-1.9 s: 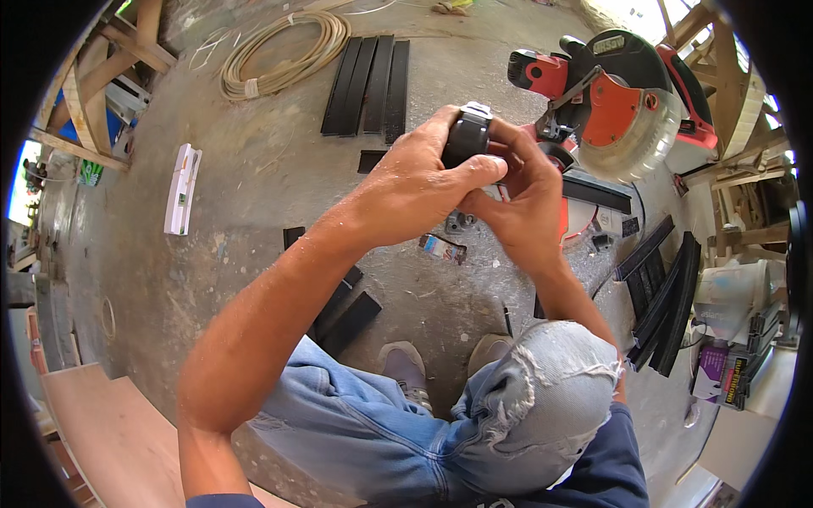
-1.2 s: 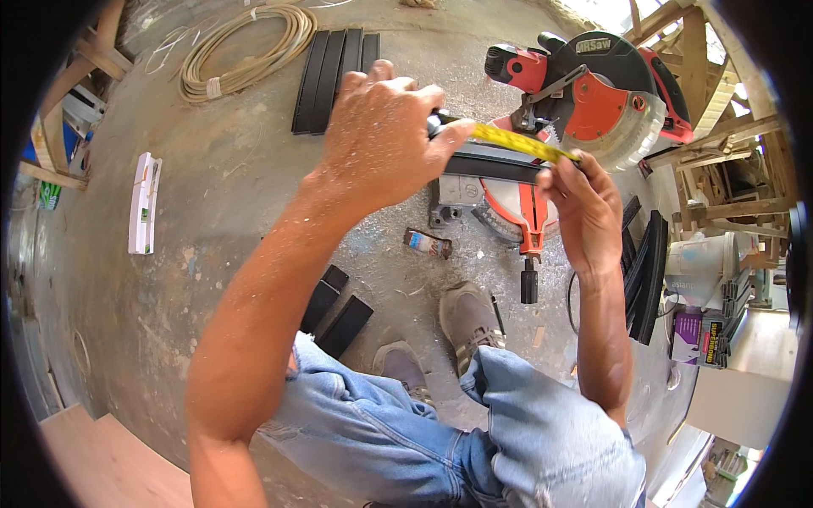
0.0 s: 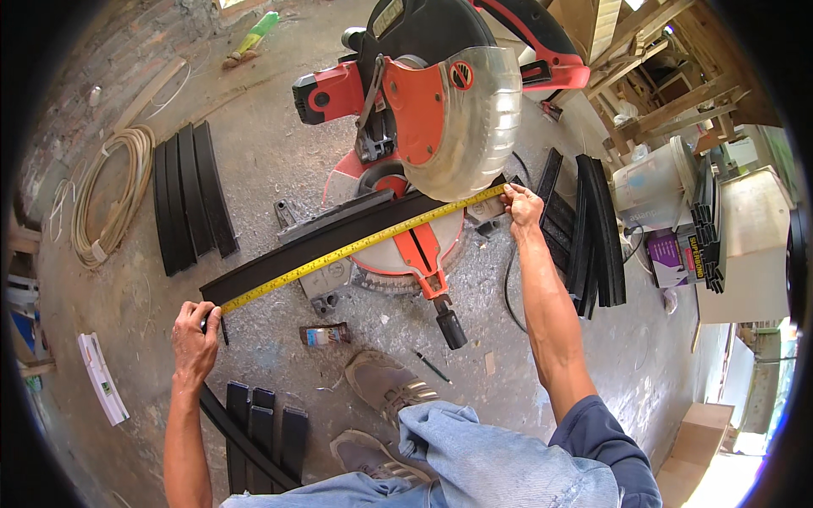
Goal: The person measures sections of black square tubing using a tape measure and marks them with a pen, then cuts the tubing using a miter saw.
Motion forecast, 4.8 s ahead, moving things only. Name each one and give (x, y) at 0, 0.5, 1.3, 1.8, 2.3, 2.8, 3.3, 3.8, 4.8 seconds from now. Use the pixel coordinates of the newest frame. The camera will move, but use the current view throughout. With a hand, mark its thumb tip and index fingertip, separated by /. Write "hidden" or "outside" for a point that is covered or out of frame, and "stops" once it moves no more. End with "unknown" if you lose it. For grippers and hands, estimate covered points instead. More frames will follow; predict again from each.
black pen: (432, 366) (432, 366) (433, 366) (439, 284) (368, 231) (365, 229) (359, 232) stops
right hand: (505, 185)/(505, 184) (503, 184)/(502, 184) (438, 384)/(444, 366) (421, 305)/(422, 298) (348, 241)/(346, 238) (346, 239)/(346, 238) (344, 245)/(343, 243) stops

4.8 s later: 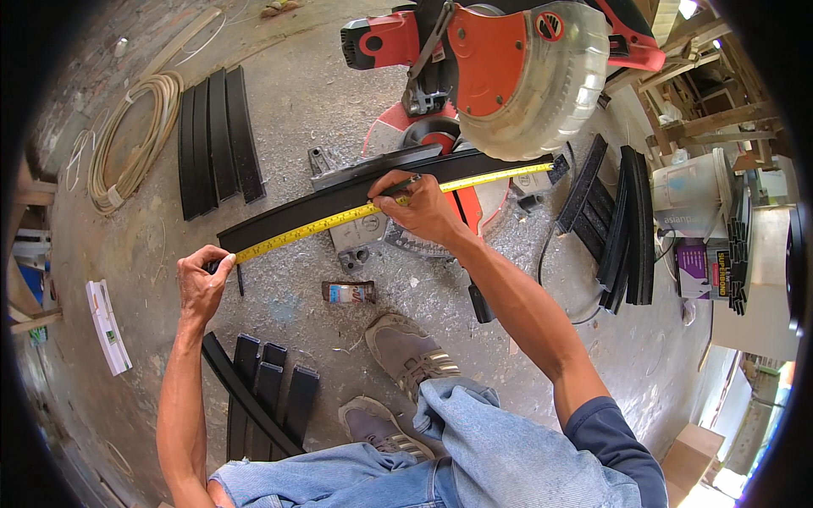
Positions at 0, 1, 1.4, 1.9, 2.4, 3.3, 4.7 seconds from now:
tape measure with black case and yellow blade: (213, 265) (213, 265) (212, 265) (217, 268) (254, 326) hidden (389, 324)
black pen: (396, 188) (397, 188) (396, 188) (444, 183) (517, 325) (519, 358) (519, 358)
long black square tube: (368, 189) (368, 189) (368, 189) (368, 189) (368, 189) (368, 189) (495, 157)
left hand: (231, 255)/(230, 259) (231, 255)/(229, 259) (230, 256)/(229, 259) (230, 261)/(228, 261) (273, 319)/(272, 316) (384, 348)/(378, 315) (297, 235)/(290, 197)
right hand: (379, 201)/(377, 197) (380, 200)/(377, 196) (378, 200)/(375, 196) (425, 193)/(419, 188) (506, 331)/(499, 327) (547, 273)/(547, 278) (574, 153)/(564, 153)

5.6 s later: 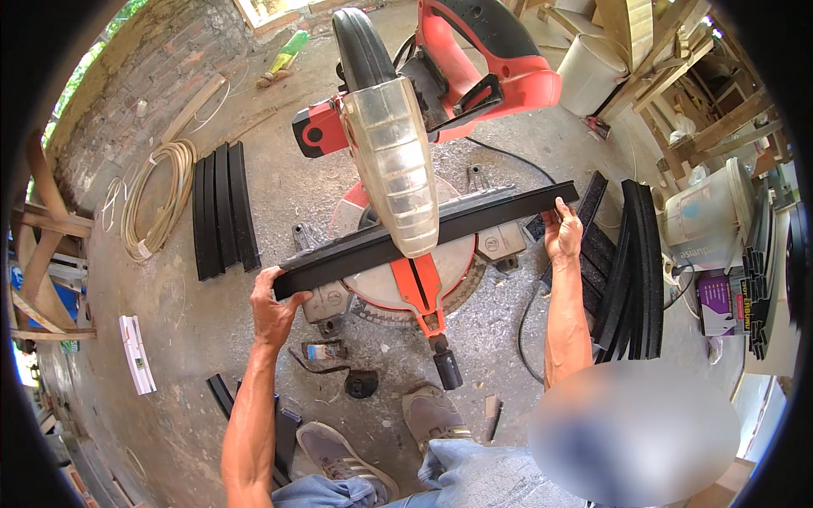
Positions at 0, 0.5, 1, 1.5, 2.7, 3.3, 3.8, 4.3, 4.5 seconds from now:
long black square tube: (432, 234) (429, 233) (432, 225) (466, 208) (451, 207) (462, 207) (462, 209) (462, 211) (473, 211)
red and black miter saw: (404, 130) (404, 130) (378, 138) (399, 216) (398, 232) (395, 227) (399, 225) (400, 224) (406, 223)
left hand: (310, 292)/(285, 271) (352, 290)/(331, 255) (371, 268)/(365, 251) (344, 278)/(339, 261) (334, 280)/(330, 262) (336, 280)/(334, 263) (341, 277)/(340, 261) (343, 270)/(343, 253) (351, 270)/(352, 253)
right hand: (559, 199)/(561, 197) (601, 165)/(594, 156) (436, 43)/(464, 49) (494, 285)/(519, 218) (490, 301)/(511, 231) (490, 293)/(513, 229) (492, 297)/(513, 231) (485, 296)/(529, 218) (496, 298)/(532, 226)

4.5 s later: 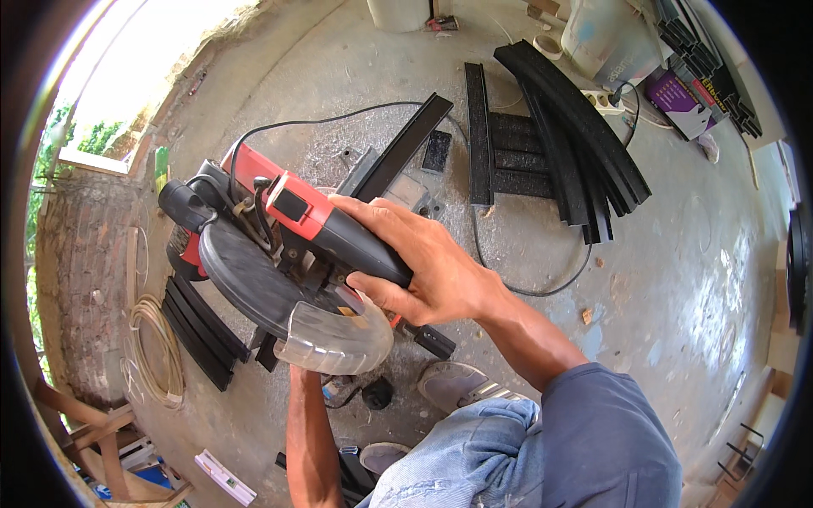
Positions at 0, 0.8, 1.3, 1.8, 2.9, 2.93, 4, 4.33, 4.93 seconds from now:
long black square tube: (372, 185) (326, 255) stops
red and black miter saw: (280, 263) (345, 181) (352, 159) (344, 169) (340, 183) stops
left hand: (305, 310)/(296, 297) (329, 277)/(326, 268) (333, 269)/(326, 263) (332, 271)/(326, 264) (329, 279)/(322, 269) stops
right hand: (357, 286)/(342, 198) (344, 155)/(356, 158) (344, 96)/(340, 119) (330, 71)/(332, 131) (323, 93)/(339, 159) (321, 95)/(337, 161) (327, 94)/(343, 159) (322, 93)/(336, 156) (325, 91)/(335, 154)

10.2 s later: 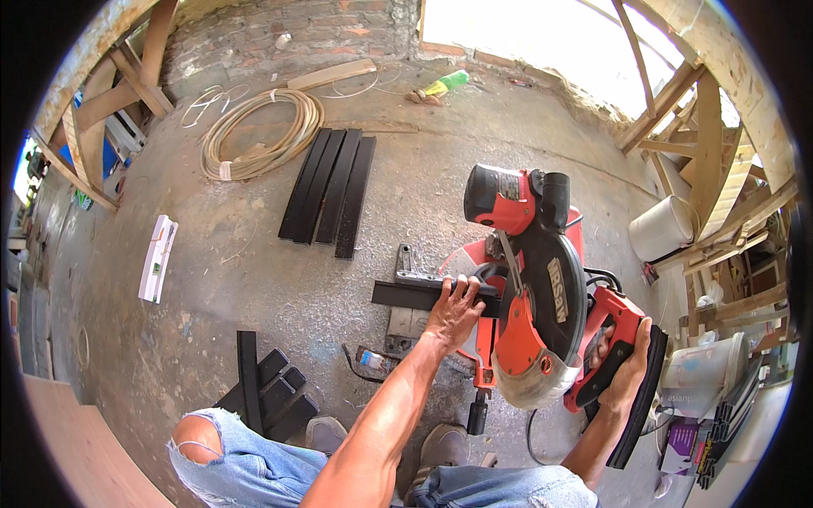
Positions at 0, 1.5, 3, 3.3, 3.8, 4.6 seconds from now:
right hand: (652, 321)/(612, 331) (652, 324)/(610, 335) (647, 332)/(606, 340) (649, 331)/(607, 340) (646, 334)/(605, 342) (645, 337)/(604, 341)

